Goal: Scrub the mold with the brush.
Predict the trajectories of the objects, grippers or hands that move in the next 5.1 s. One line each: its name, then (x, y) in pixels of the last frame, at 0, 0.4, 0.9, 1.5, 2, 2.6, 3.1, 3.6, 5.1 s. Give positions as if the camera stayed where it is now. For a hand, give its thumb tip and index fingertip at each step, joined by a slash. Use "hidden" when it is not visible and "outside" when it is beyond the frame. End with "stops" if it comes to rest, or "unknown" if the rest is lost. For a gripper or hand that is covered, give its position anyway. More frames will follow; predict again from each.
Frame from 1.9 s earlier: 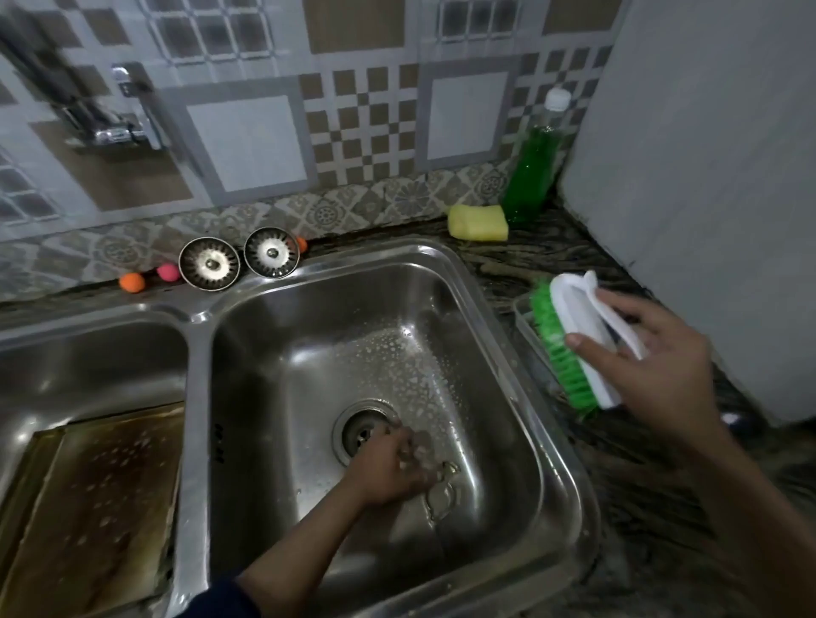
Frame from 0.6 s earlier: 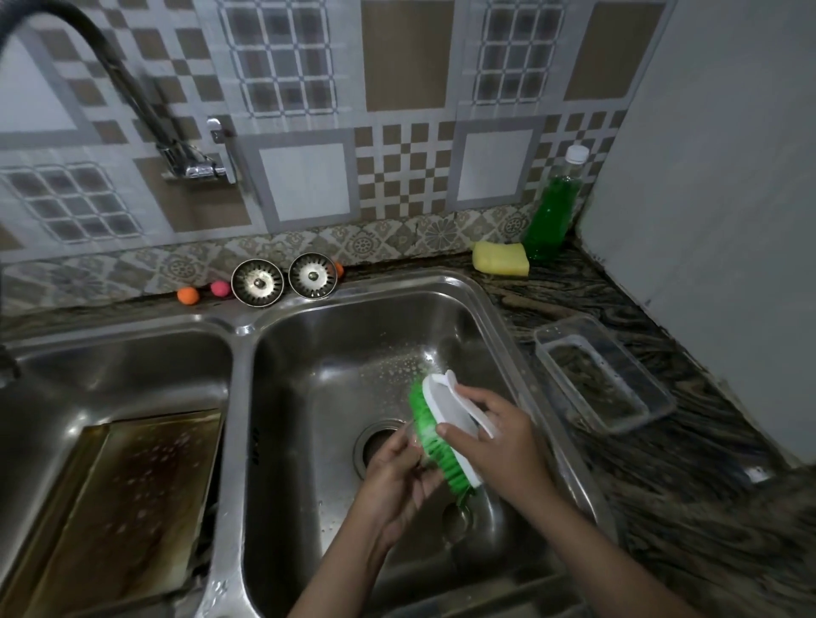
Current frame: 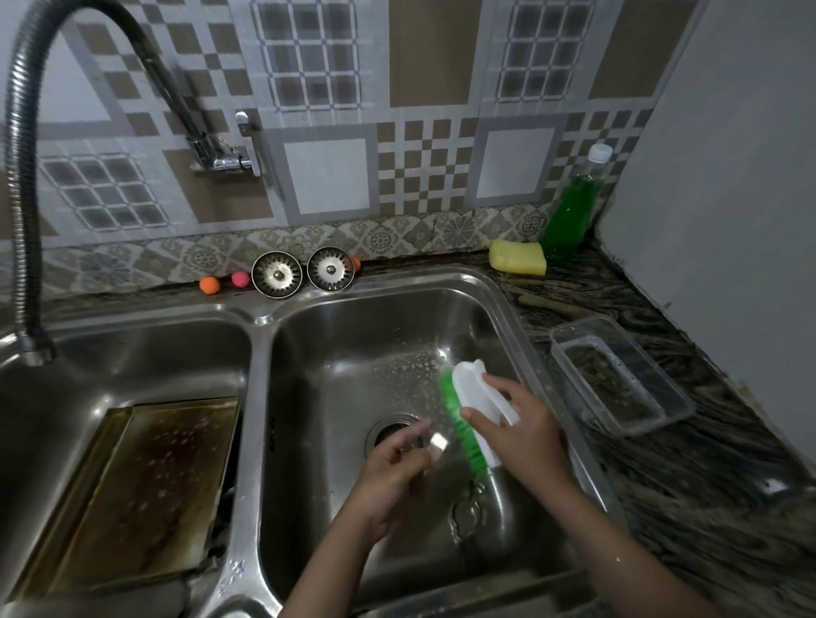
green and white scrub brush: (472, 417) (440, 461) (444, 459) (428, 459) (420, 454) (435, 478) (443, 503) (495, 462) (560, 384)
small metal cookie mold: (431, 447) (407, 459) (415, 467) (401, 465) (389, 465) (190, 507) (217, 524) hidden hidden
figure-shaped metal cookie mold: (467, 513) (467, 513) (467, 513) (467, 513) (467, 513) hidden hidden (465, 507) (472, 445)
left hand: (443, 456)/(436, 427) (423, 445)/(412, 427) (422, 455)/(434, 433) (400, 447)/(412, 435) (385, 450)/(400, 433) (206, 494)/(217, 465) (176, 503)/(194, 469) (451, 520)/(462, 471) (477, 461)/(481, 408)
right hand: (461, 414)/(478, 376) (445, 440)/(449, 421) (454, 438)/(461, 425) (425, 456)/(438, 419) (417, 452)/(431, 415) (426, 476)/(438, 437) (432, 507)/(442, 465) (483, 460)/(500, 424) (556, 383)/(573, 340)

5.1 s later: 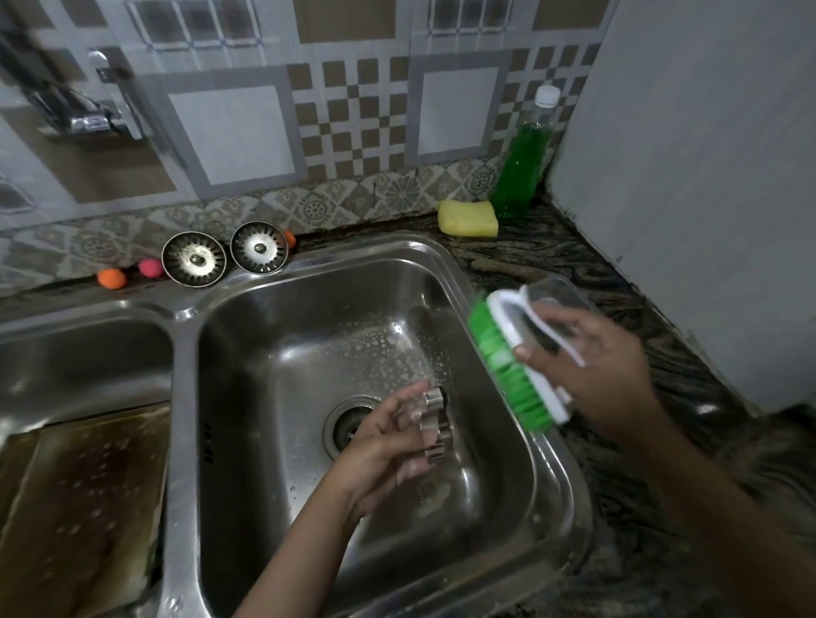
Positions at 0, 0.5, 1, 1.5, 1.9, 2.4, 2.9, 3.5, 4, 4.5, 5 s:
green and white scrub brush: (520, 358) (433, 402) (426, 393) (403, 457) (383, 459) (392, 437) (390, 432) (396, 497) (406, 529) (546, 532) (639, 504)
figure-shaped metal cookie mold: (435, 423) (394, 447) (386, 467) (340, 444) (341, 469) (348, 476) (339, 490) (111, 568) hidden hidden hidden
left hand: (438, 446)/(441, 387) (404, 463)/(404, 418) (404, 481)/(406, 437) (344, 421)/(338, 401) (379, 452)/(365, 409) (369, 476)/(355, 424) (357, 494)/(349, 434) (139, 544)/(152, 514) (152, 523)/(155, 488) (243, 524)/(183, 476) (238, 543)/(193, 487)
right hand: (517, 357)/(532, 309) (429, 395)/(450, 356) (422, 388)/(441, 348) (407, 441)/(415, 407) (389, 445)/(405, 403) (394, 420)/(411, 388) (392, 419)/(410, 383) (398, 478)/(414, 436) (408, 495)/(423, 456) (529, 499)/(548, 447) (611, 480)/(627, 428)

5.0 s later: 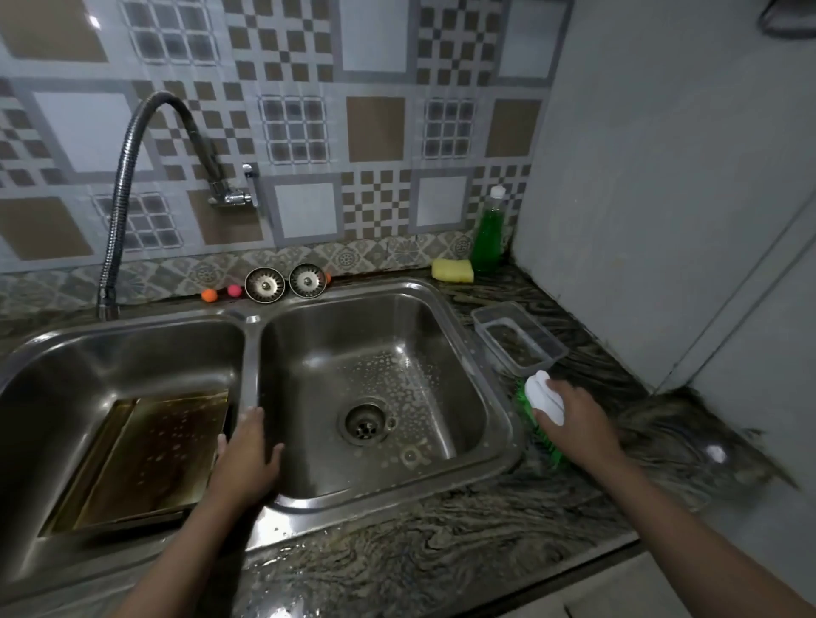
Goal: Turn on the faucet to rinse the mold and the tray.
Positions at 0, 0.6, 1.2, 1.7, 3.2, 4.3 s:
green and white scrub brush: (542, 410) (560, 409) stops
chrome faucet handle: (250, 178) (250, 178) (250, 178) (248, 180) (245, 200) (245, 200)
left hand: (283, 442)/(258, 406) (276, 441)/(252, 397) (76, 311)/(74, 275) (108, 277)/(108, 237) (154, 461)/(154, 454) (105, 393)/(106, 384)
right hand: (534, 413)/(547, 384) (402, 415)/(409, 369) (206, 289)/(223, 261) (220, 186)/(235, 171) (208, 490)/(211, 471) (139, 398)/(144, 386)

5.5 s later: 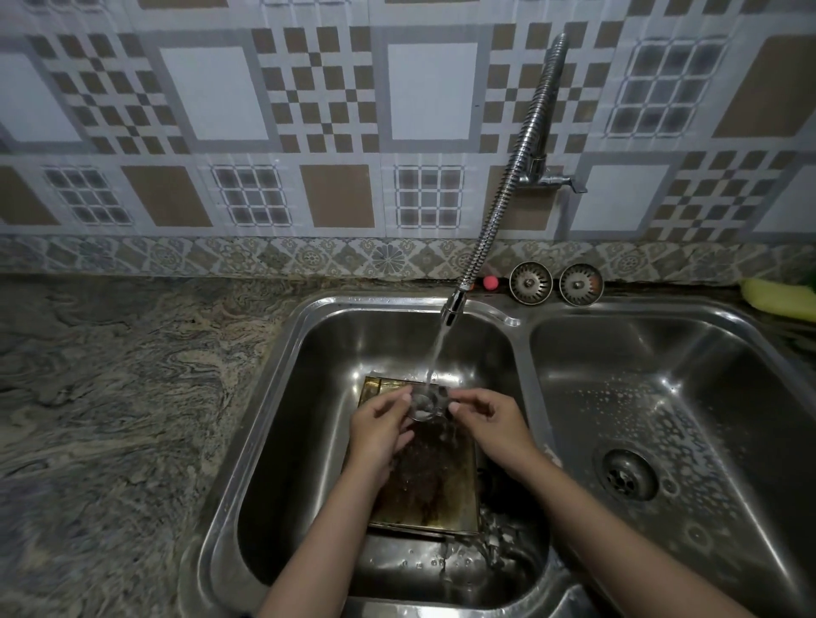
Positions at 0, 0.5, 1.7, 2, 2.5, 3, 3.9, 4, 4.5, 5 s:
small metal cookie mold: hidden hidden hidden hidden (517, 541) (464, 402) (419, 383) (420, 383) (446, 382) (410, 382)
figure-shaped metal cookie mold: (428, 403) (424, 404) (514, 380) (627, 481) (625, 532) (615, 539) stops
left hand: (409, 397)/(414, 387) (402, 393)/(406, 385) (444, 398)/(445, 384) (498, 520)/(502, 493) (515, 541)/(516, 527) (454, 395)/(452, 391) (404, 375)/(406, 360) (405, 375)/(406, 360) (428, 373)/(433, 358) (391, 373)/(395, 357)
right hand: (450, 405)/(447, 394) (446, 398)/(440, 388) (544, 387)/(540, 369) (654, 476)/(646, 472) (618, 515)/(619, 518) (516, 401)/(510, 393) (428, 384)/(431, 364) (431, 379)/(433, 360) (457, 375)/(458, 359) (425, 377)/(419, 364)

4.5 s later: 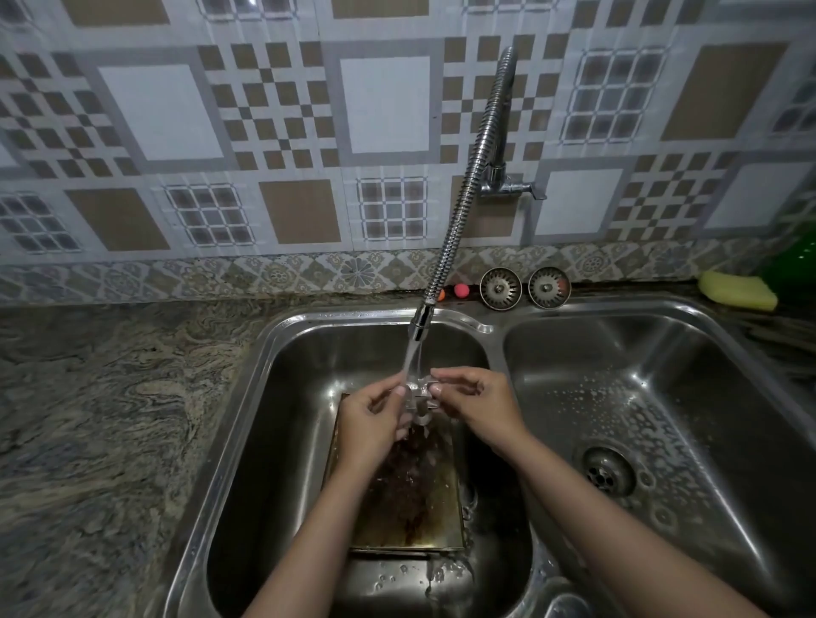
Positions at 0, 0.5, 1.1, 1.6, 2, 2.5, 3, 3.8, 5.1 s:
small metal cookie mold: (420, 398) (383, 400) (414, 384) (603, 473) (589, 529) stops
lobed metal cookie mold: hidden hidden hidden hidden hidden (448, 409) (401, 396) (384, 408) (538, 403)
left hand: (401, 389)/(405, 373) (364, 391)/(367, 375) (387, 393)/(386, 370) (481, 513)/(477, 478) (473, 497)/(479, 466) (441, 407)/(433, 394) (387, 389)/(386, 383) (373, 402)/(372, 396) (454, 481)/(457, 464)
right hand: (431, 389)/(430, 372) (399, 393)/(392, 380) (441, 377)/(434, 362) (622, 477)/(605, 479) (596, 497)/(593, 492) (495, 413)/(489, 399) (413, 397)/(406, 385) (398, 405)/(387, 391) (556, 399)/(549, 387)

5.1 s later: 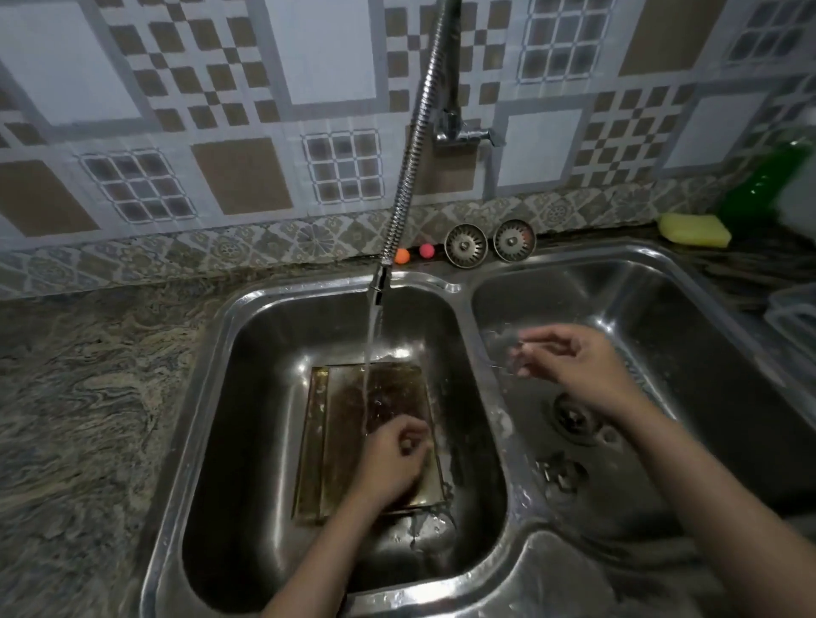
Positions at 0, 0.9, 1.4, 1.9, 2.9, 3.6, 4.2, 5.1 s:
lobed metal cookie mold: (506, 357) (553, 464) hidden hidden hidden hidden hidden hidden
scalloped metal cookie mold: hidden (457, 470) (446, 440) (442, 429) (372, 360) (356, 370) (376, 372) (568, 430)
left hand: (430, 441)/(431, 425) (473, 490)/(473, 453) (455, 454)/(446, 425) (442, 429)/(437, 411) (363, 360)/(362, 345) (340, 369)/(341, 359) (359, 371)/(360, 360) (447, 554)/(463, 556)
right hand: (524, 352)/(516, 340) (560, 420)/(555, 425) (455, 401)/(448, 400) (457, 409)/(449, 405) (382, 358)/(381, 349) (365, 372)/(365, 356) (388, 372)/(385, 356) (578, 441)/(572, 429)

